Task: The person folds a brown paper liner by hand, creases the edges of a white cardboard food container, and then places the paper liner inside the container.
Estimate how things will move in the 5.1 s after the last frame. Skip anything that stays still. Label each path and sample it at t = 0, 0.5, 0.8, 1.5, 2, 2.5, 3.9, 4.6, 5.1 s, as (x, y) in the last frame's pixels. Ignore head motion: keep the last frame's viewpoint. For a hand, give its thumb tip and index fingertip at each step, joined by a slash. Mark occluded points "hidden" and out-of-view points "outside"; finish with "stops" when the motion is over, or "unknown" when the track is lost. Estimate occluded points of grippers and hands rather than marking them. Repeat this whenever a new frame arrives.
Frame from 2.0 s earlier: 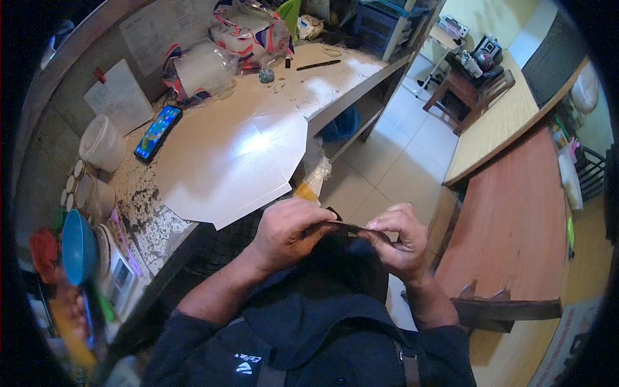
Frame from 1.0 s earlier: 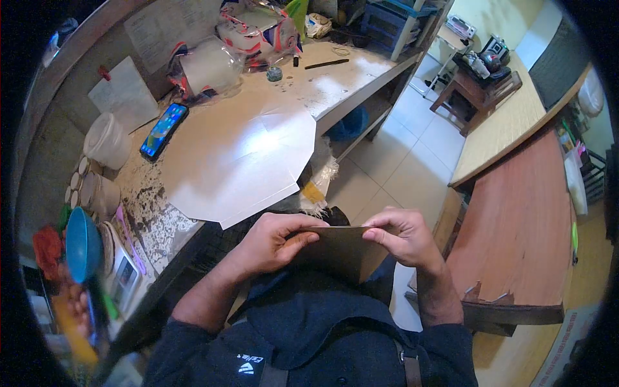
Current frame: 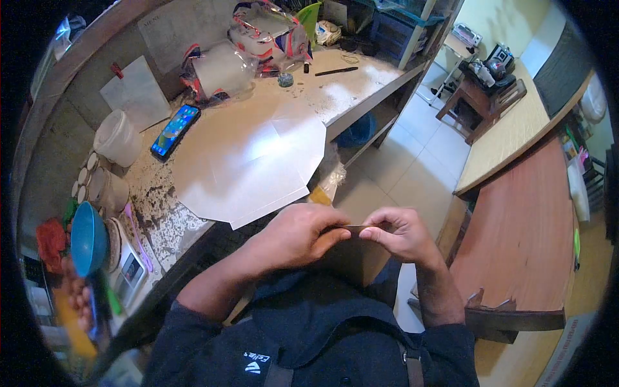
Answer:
brown cardboard food box blank: (352, 255) (356, 256) (348, 256) (313, 271) (325, 269) (347, 209) (253, 144) (265, 150) (250, 160)
left hand: (344, 232)/(346, 220) (341, 231)/(341, 222) (334, 231)/(338, 220) (306, 254)/(303, 247) (296, 259)/(292, 255) (249, 253)/(244, 237) (219, 185)/(210, 153) (203, 128)/(200, 116) (224, 217)/(226, 208)
right hand: (363, 230)/(365, 226) (357, 224)/(354, 221) (344, 226)/(346, 216) (316, 254)/(315, 250) (354, 267)/(353, 262) (473, 204)/(475, 196) (301, 133)/(310, 114) (287, 214)/(279, 204) (310, 209)/(285, 169)

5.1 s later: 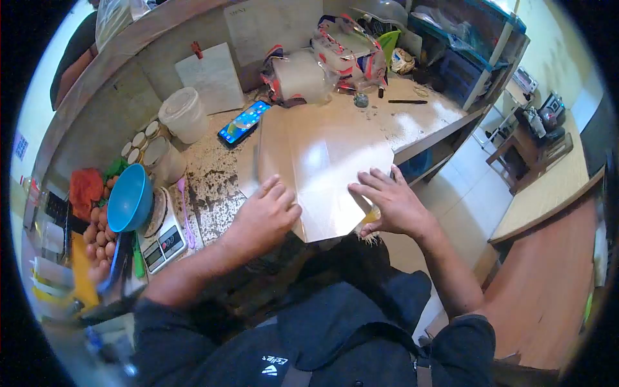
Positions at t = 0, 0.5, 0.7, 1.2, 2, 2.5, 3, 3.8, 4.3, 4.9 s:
brown cardboard food box blank: (324, 169) (315, 166) (315, 165) (315, 157) (312, 153) (321, 153) (335, 170) (316, 168) (317, 163) (318, 150)
left hand: (287, 216)/(291, 208) (278, 219)/(290, 201) (279, 218)/(290, 202) (276, 199)/(288, 188) (302, 177)/(301, 151) (295, 167)/(291, 145) (279, 168)/(284, 149) (286, 229)/(287, 198) (264, 209)/(279, 189) (289, 166)/(280, 157)
right hand: (367, 228)/(354, 185) (365, 221)/(354, 190) (365, 211)/(355, 191) (356, 183)/(351, 174) (337, 174)/(341, 138) (344, 141)/(352, 119) (346, 222)/(347, 211) (386, 188)/(371, 173) (390, 182)/(374, 172) (364, 159)/(381, 157)

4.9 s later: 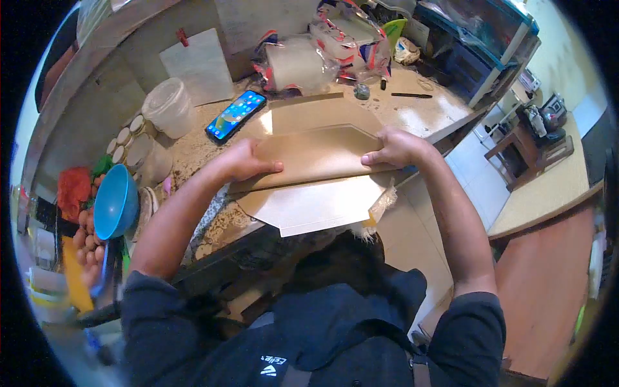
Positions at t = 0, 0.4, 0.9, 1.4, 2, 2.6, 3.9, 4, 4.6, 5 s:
brown cardboard food box blank: (314, 148) (318, 148) (312, 154) (313, 151) (320, 149) (328, 151) (326, 174) (327, 174) (313, 178) (303, 173)
left hand: (282, 166)/(272, 155) (281, 158)/(260, 141) (298, 176)/(304, 148) (301, 183)/(311, 152) (293, 159)/(300, 148) (292, 158)/(278, 120) (262, 140)/(261, 114) (262, 140)/(261, 113) (273, 233)/(284, 223) (256, 232)/(279, 212)
right hand: (365, 160)/(383, 157) (361, 163)/(382, 157) (348, 170)/(356, 145) (343, 181)/(350, 150) (372, 173)/(382, 155) (387, 167)/(399, 161) (320, 256)/(325, 233) (321, 258)/(325, 232) (329, 248)/(317, 223) (364, 224)/(352, 196)

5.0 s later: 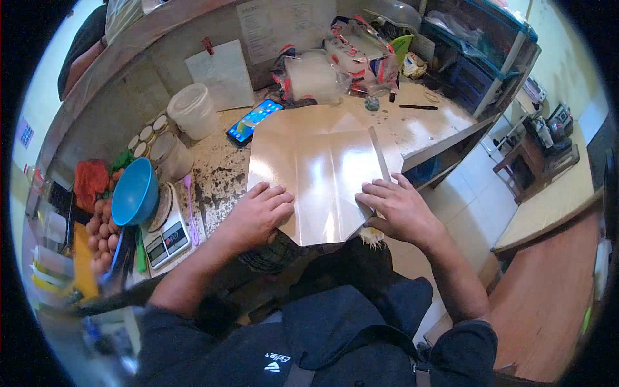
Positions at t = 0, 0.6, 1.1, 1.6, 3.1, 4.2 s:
brown cardboard food box blank: (317, 172) (317, 170) (317, 169) (315, 160) (321, 158) (482, 265)
left hand: (272, 225)/(294, 207) (277, 225)/(302, 204) (269, 218)/(301, 202) (287, 208)/(297, 195) (311, 181)/(312, 151) (440, 264)/(451, 251)
right hand: (372, 221)/(361, 194) (371, 214)/(364, 202) (370, 215)/(356, 199) (368, 191)/(364, 184) (349, 184)/(368, 162) (515, 286)/(549, 267)

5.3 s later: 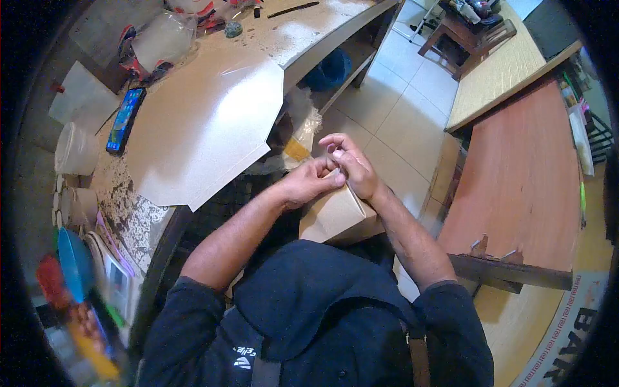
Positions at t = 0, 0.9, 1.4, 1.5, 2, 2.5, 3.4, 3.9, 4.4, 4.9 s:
brown cardboard food box blank: (337, 213) (309, 206) (314, 204) (313, 204) (319, 202) (317, 201) (321, 199) (319, 212) (327, 204) (324, 205)
left hand: (346, 171)/(339, 173) (312, 193)/(311, 178) (295, 192)/(289, 183) (293, 190)/(291, 181) (296, 158)/(306, 162) (308, 183)/(307, 181) (305, 196)/(309, 178) (305, 206)/(313, 188) (305, 187)/(305, 183) (310, 182)/(310, 172)
right hand: (338, 153)/(322, 141) (317, 187)/(311, 171) (322, 185)/(319, 176) (322, 183)/(320, 176) (338, 182)/(338, 178) (335, 190)/(333, 174) (335, 179)/(339, 156) (314, 193)/(320, 165) (332, 187)/(334, 151) (323, 189)/(328, 159)

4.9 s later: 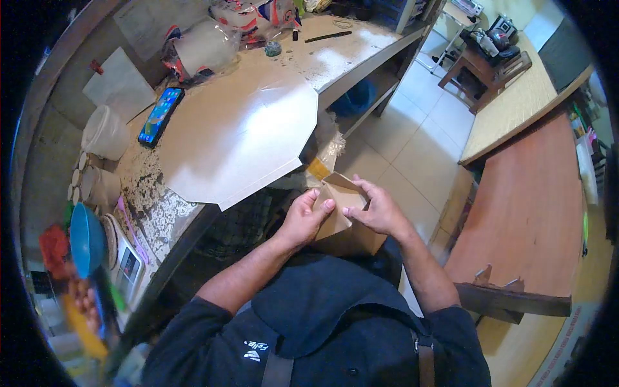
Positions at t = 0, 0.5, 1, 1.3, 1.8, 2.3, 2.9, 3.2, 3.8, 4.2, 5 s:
brown cardboard food box blank: (343, 221) (339, 225) (338, 223) (342, 204) (344, 190) (367, 199) (354, 200) (356, 199) (365, 190) (361, 196) (358, 188)
left hand: (333, 198)/(334, 189) (336, 210)/(328, 212) (344, 217)/(345, 212) (345, 211)/(350, 206) (336, 184)/(344, 195) (359, 211)/(368, 201) (350, 213)/(356, 199) (329, 207)/(335, 187) (347, 225)/(354, 208) (330, 228)/(343, 216) (334, 209)/(323, 178)
right hand: (344, 207)/(350, 180) (347, 223)/(343, 192) (344, 233)/(345, 187) (345, 227)/(362, 177) (350, 209)/(364, 180) (391, 177)/(397, 169) (374, 191)/(385, 190) (384, 184)/(393, 185) (386, 192)/(391, 185) (377, 212)/(387, 210) (356, 220)/(362, 214)

